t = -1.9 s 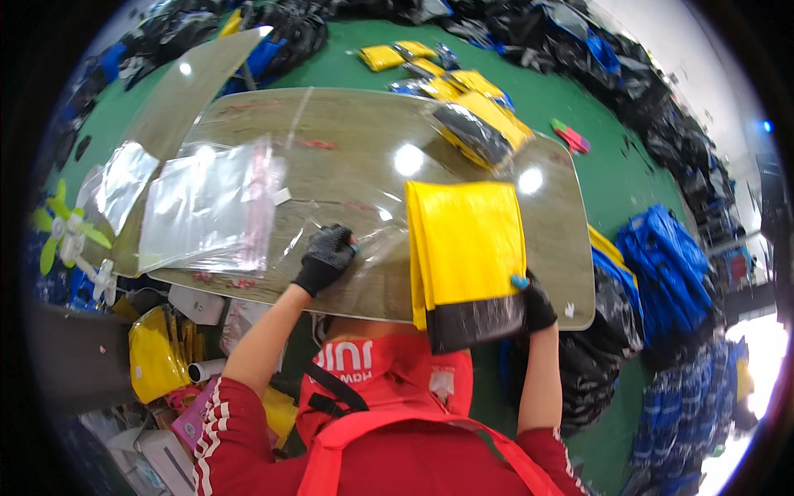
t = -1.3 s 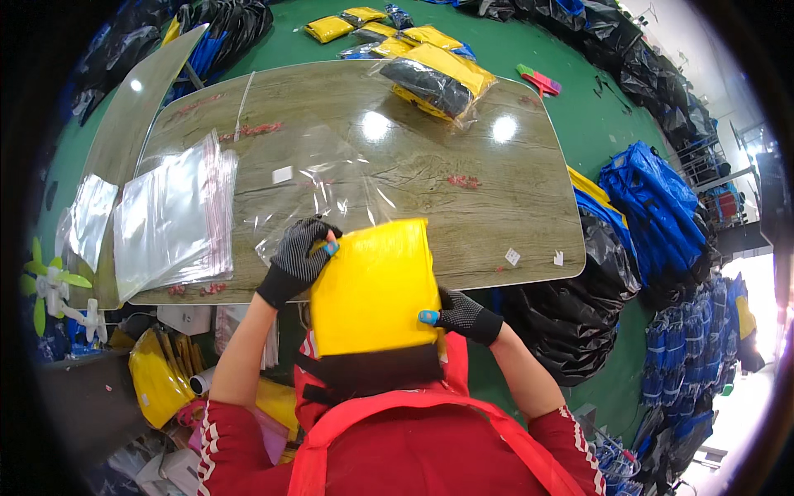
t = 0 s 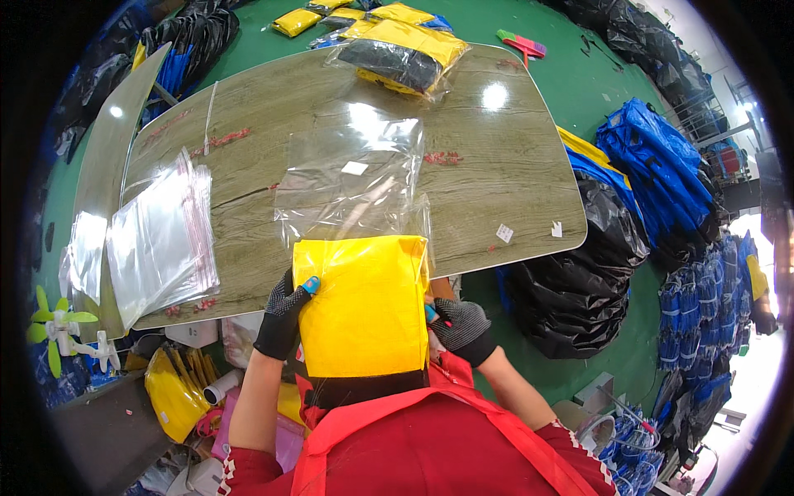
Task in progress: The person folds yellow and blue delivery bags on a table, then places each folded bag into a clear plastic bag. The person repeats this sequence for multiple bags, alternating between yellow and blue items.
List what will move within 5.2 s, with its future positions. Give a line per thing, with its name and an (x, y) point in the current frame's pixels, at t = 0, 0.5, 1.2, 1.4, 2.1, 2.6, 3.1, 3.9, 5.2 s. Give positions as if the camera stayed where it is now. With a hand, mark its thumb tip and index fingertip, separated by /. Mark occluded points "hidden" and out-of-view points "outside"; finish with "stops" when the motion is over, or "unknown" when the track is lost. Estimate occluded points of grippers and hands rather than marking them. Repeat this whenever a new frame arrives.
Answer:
folded yellow and black delivery bag: (363, 319) (381, 311) (398, 310) (394, 318) (394, 323) (379, 326) (419, 329) (379, 310) (376, 307)
clear plastic bag with white label: (355, 192) (391, 215) (392, 229) (379, 242) (384, 289) (380, 317) (419, 329) (379, 280) (374, 287)
left hand: (313, 280)/(315, 265) (353, 359)/(341, 326) (345, 345)/(344, 322) (342, 325)/(341, 302) (339, 328)/(336, 312) (332, 337)/(331, 313) (341, 281)/(328, 237) (292, 140)/(310, 143) (303, 198)/(302, 202)
right hand: (431, 298)/(432, 289) (415, 346)/(417, 319) (430, 348)/(426, 330) (434, 340)/(429, 311) (434, 322)/(424, 299) (425, 353)/(419, 323) (456, 218)/(429, 209) (452, 113)/(443, 112) (431, 170)/(425, 177)

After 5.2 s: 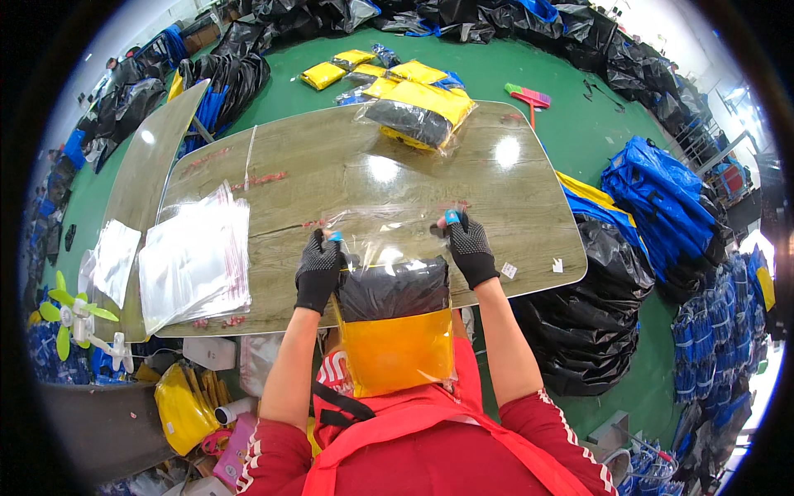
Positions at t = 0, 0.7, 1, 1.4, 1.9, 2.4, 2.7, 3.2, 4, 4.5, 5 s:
folded yellow and black delivery bag: (395, 325) (378, 316) (380, 318) (375, 311) (386, 315) (398, 311) (444, 179) (556, 88) hidden hidden hidden
clear plastic bag with white label: (393, 308) (376, 295) (379, 306) (373, 294) (386, 314) (399, 307) (446, 175) (556, 88) hidden hidden hidden
blue and black delivery bag: (605, 248) (605, 248) (605, 248) (605, 248) (605, 248) (605, 248) (605, 248) (605, 248) (619, 190) (463, 256) (407, 262)
thin white adhesive backing strip: hidden hidden (362, 234) (572, 140) (556, 151) (539, 163) stops
left hand: (333, 235)/(331, 239) (334, 227)/(350, 226) (348, 239)/(351, 232) (312, 223)/(325, 226) (312, 306)/(327, 298) (359, 283)/(348, 256) (358, 176)/(347, 144) (457, 123)/(448, 80) (406, 266)/(408, 245) (282, 217)/(288, 190) (266, 268)/(273, 268)
right hand: (443, 214)/(438, 221) (388, 171)/(391, 164) (362, 235)/(362, 219) (486, 166)/(486, 169) (457, 293)/(440, 278) (400, 365)/(394, 329) (416, 220)/(428, 179) (434, 222)/(431, 225) (627, 200)/(628, 201) (565, 328)/(559, 312) (539, 220)/(548, 220)

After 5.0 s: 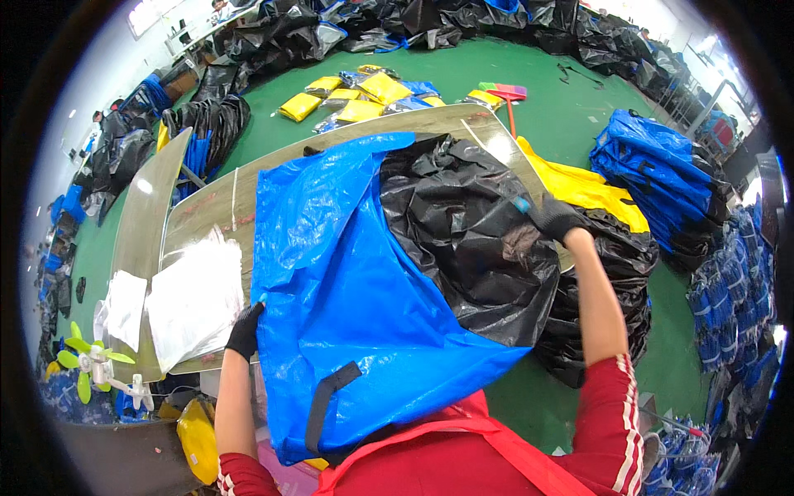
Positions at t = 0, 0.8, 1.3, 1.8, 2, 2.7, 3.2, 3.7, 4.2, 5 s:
blue and black delivery bag: (385, 279) (397, 279) (376, 243) (386, 266) (377, 264) (376, 265) (380, 262) (389, 280) (374, 305) (385, 274)
left hand: (261, 301)/(270, 301) (337, 326)/(346, 301) (464, 376)/(484, 354) (262, 249)/(263, 259) (239, 247)/(232, 245) (466, 281)/(473, 262) (467, 289)/(475, 258) (382, 325)/(374, 291) (270, 443)/(261, 429) (266, 213)/(244, 215)
right hand: (516, 215)/(528, 213) (513, 182)/(526, 171) (442, 127)/(456, 117) (505, 205)/(514, 210) (532, 191)/(539, 198) (463, 250)/(481, 254) (501, 252)/(509, 250) (442, 204)/(438, 177) (453, 199)/(450, 167) (452, 194)/(451, 162)

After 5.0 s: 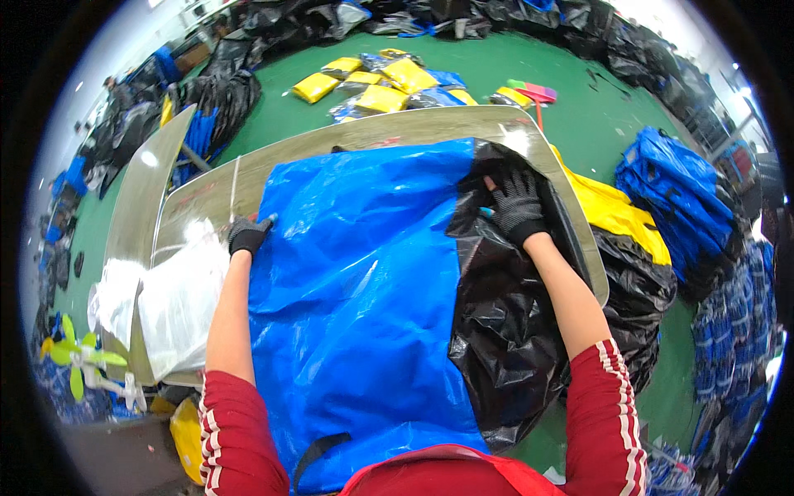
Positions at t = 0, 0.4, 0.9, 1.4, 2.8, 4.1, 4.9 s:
blue and black delivery bag: (403, 298) (402, 297) (392, 288) (402, 276) (412, 327) (415, 296) (399, 297)
left hand: (270, 211)/(245, 211) (270, 205)/(271, 209) (298, 213)/(271, 183) (446, 298)/(447, 251) (437, 302)/(445, 258) (434, 347)/(460, 333) (231, 350)/(195, 327)
right hand: (483, 209)/(487, 173) (479, 202)/(484, 174) (525, 275)/(537, 234) (488, 124)/(492, 119) (488, 269)/(489, 231) (473, 273)/(481, 270) (499, 288)/(507, 282)

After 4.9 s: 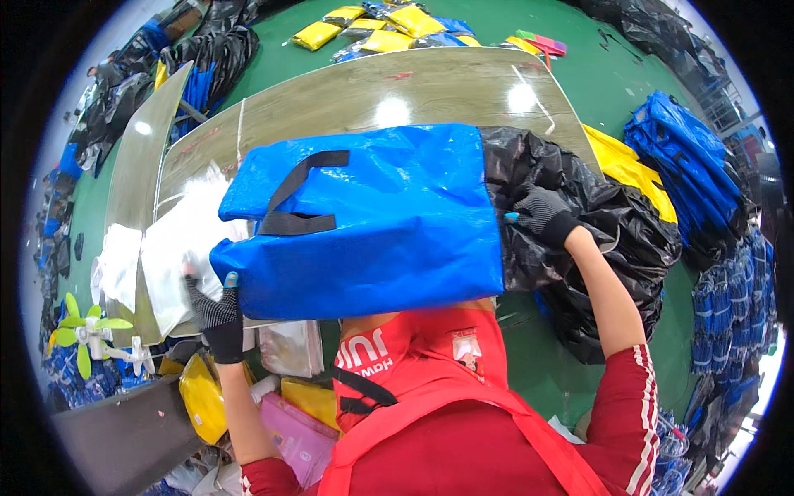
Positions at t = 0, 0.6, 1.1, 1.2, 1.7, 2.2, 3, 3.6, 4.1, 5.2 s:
blue and black delivery bag: (416, 221) (438, 219) (449, 243) (446, 238) (428, 244) (439, 237) (457, 219) (393, 231) (390, 243) (386, 251)
left hand: (240, 286)/(201, 267) (454, 224)/(482, 202) (479, 272)/(491, 252) (467, 290)/(482, 262) (230, 305)/(254, 281) (486, 257)/(474, 213) (537, 226)/(526, 188) (403, 215)/(424, 179) (430, 259)/(440, 220) (299, 243)/(271, 210)
right hand: (513, 219)/(520, 214) (511, 216)/(513, 197) (526, 224)/(536, 205) (501, 194)/(514, 183) (505, 179)/(522, 176) (512, 181)/(521, 176) (605, 201)/(606, 192) (411, 292)/(430, 209) (471, 103)/(458, 104) (404, 238)/(412, 194)

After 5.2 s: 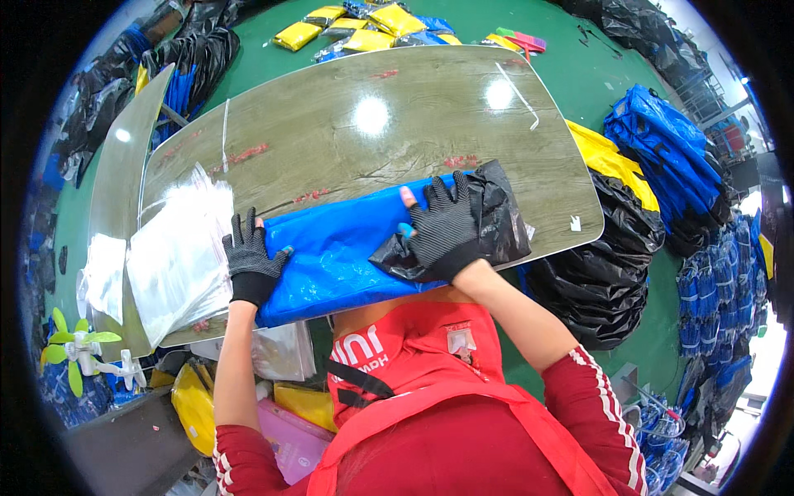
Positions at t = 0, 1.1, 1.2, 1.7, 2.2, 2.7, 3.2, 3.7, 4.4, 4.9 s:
blue and black delivery bag: (378, 248) (441, 213) (438, 214) (441, 213) (442, 279) (442, 223) (467, 211) (464, 275) (453, 264) (385, 323)
clear plastic bag with white label: hidden hidden hidden hidden hidden (188, 265) (312, 238) (327, 223) (325, 226) (316, 220)
left hand: (289, 244)/(260, 211) (482, 221)/(488, 190) (467, 237)/(483, 209) (454, 207)/(472, 174) (426, 209)/(430, 205) (200, 221)/(195, 223) (319, 244)/(315, 236) (358, 248)/(349, 247) (350, 243)/(347, 241) (350, 293)/(344, 290)
right hand: (397, 234)/(404, 190) (408, 281)/(415, 253) (415, 284)/(418, 256) (460, 198)/(471, 154) (498, 272)/(507, 240) (483, 216)/(475, 204) (515, 214)/(498, 205) (505, 256)/(494, 239) (493, 246)/(486, 228) (412, 234)/(405, 247)

